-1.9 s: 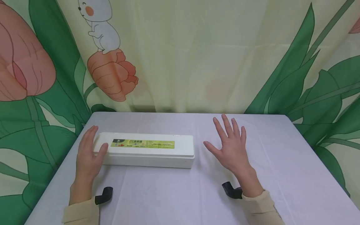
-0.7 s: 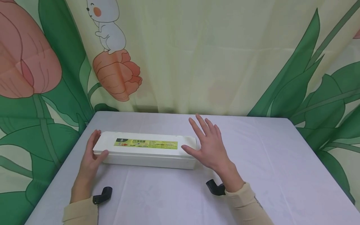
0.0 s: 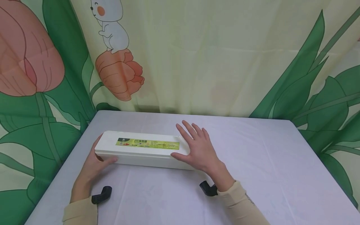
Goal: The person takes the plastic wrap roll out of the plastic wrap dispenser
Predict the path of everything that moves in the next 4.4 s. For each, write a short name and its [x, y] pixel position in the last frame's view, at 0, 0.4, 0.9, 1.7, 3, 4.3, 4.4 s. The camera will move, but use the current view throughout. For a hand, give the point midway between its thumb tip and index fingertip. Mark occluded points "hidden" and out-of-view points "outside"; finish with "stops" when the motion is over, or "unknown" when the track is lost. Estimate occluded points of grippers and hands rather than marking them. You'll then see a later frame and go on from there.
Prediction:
white dispenser lid with green label: [147, 144] [147, 144] [147, 145] [148, 144] [166, 134] [219, 135] [222, 137]
left hand: [111, 145] [112, 147] [112, 147] [113, 147] [120, 141] stops
right hand: [177, 140] [172, 144] [170, 149] [169, 149] [190, 143] [240, 150] [243, 151]

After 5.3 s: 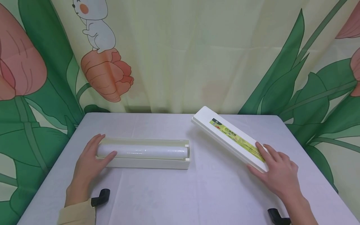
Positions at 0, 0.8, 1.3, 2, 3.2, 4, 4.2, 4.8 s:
white dispenser lid with green label: [237, 139] [251, 149] [254, 153] [252, 156] stops
right hand: [255, 155] [269, 164] [271, 168] [265, 171] [224, 141] [202, 136] [195, 136] [177, 140]

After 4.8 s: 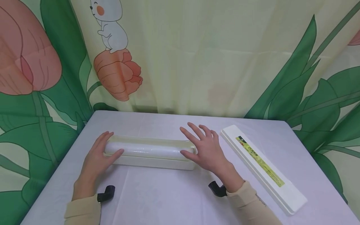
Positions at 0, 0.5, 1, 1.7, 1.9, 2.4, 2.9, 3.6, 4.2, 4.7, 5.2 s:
plastic wrap roll: [149, 151] [149, 151] [149, 151] [149, 151] [149, 151] [149, 149] [150, 147] [159, 142] [172, 137] [187, 138] [200, 139]
right hand: [184, 141] [174, 147] [172, 153] [170, 154] [170, 152] [169, 151] [172, 149] [182, 146] [194, 145] [209, 146] [223, 150]

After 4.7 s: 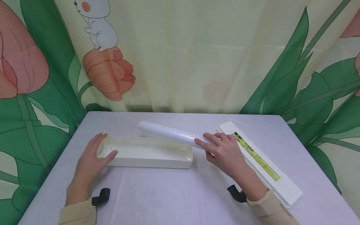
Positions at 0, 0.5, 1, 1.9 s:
plastic wrap roll: [182, 137] [195, 137] [210, 144] [227, 154]
right hand: [205, 145] [218, 148] [232, 156] [246, 171]

